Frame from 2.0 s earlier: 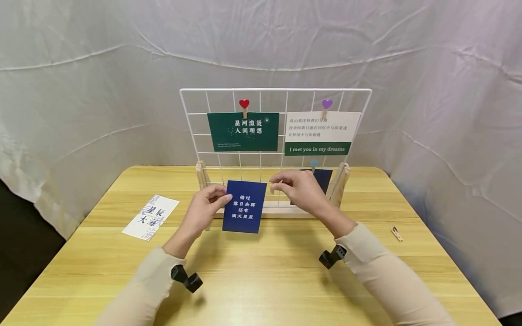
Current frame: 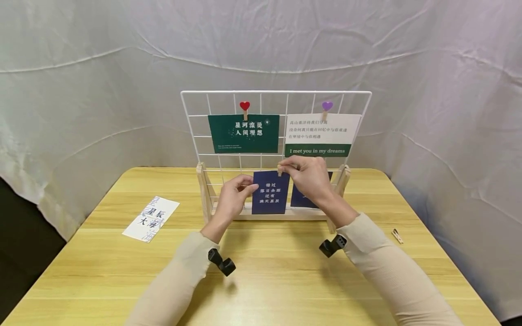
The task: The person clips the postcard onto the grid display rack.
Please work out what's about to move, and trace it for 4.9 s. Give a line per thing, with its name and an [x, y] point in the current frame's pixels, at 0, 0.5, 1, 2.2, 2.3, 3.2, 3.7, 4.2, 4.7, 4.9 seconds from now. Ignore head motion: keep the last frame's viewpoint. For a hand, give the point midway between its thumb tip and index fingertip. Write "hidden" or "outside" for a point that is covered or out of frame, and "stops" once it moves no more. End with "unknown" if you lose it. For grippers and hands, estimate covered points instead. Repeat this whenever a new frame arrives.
right hand: [281, 166] [281, 165] [277, 164] [273, 166] [273, 165] [275, 165] [284, 168] [301, 172] [311, 179] [314, 182]

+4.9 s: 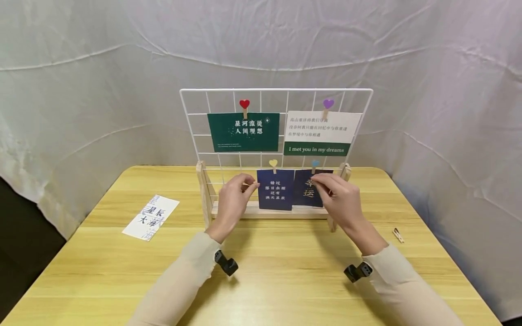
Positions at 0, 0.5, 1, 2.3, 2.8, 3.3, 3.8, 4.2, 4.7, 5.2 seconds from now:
left hand: [258, 184] [255, 190] [247, 202] [201, 204] [186, 201] [176, 201] [168, 206] [159, 209] [152, 213] [150, 217]
right hand: [315, 180] [323, 186] [333, 193] [373, 205] [390, 208] [394, 217] [394, 222] [393, 227] [392, 230] [391, 231]

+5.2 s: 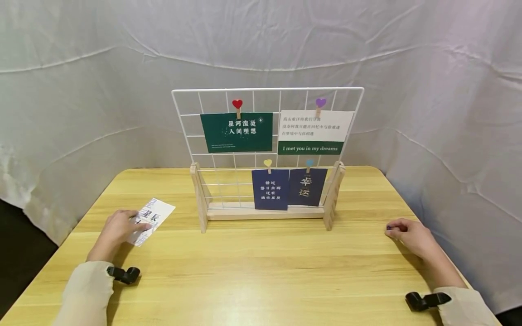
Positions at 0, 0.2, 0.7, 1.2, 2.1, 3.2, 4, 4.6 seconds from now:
white calligraphy postcard: [148, 222] [148, 224] [149, 226] [150, 225] [156, 221] [168, 215] [181, 214] [191, 208]
dark blue heart clothespin: [390, 228] [391, 228] [393, 227] [393, 227] [381, 230] [375, 225] [365, 216] [348, 211]
left hand: [145, 220] [145, 221] [144, 221] [145, 215] [150, 206] [161, 201] [172, 204] [181, 201]
right hand: [387, 229] [387, 230] [388, 229] [384, 227] [382, 226] [378, 218] [365, 212] [347, 206]

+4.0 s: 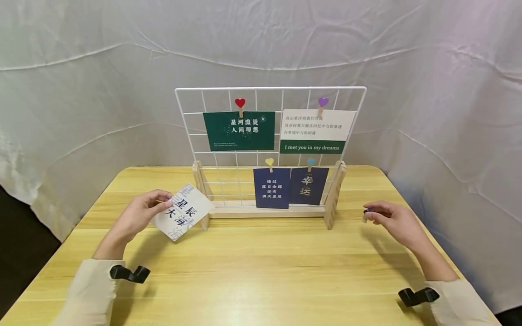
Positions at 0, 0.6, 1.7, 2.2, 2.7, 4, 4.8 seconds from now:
white calligraphy postcard: [183, 212] [193, 206] [217, 201] [224, 196] [231, 193] stops
dark blue heart clothespin: [365, 216] [349, 210] [311, 191] [292, 185] [273, 178] [236, 168] [229, 167]
left hand: [175, 202] [183, 199] [202, 200] [210, 197] [217, 196] [218, 191] [217, 190]
right hand: [366, 211] [348, 205] [312, 189] [293, 183] [273, 177] [236, 164] [228, 163]

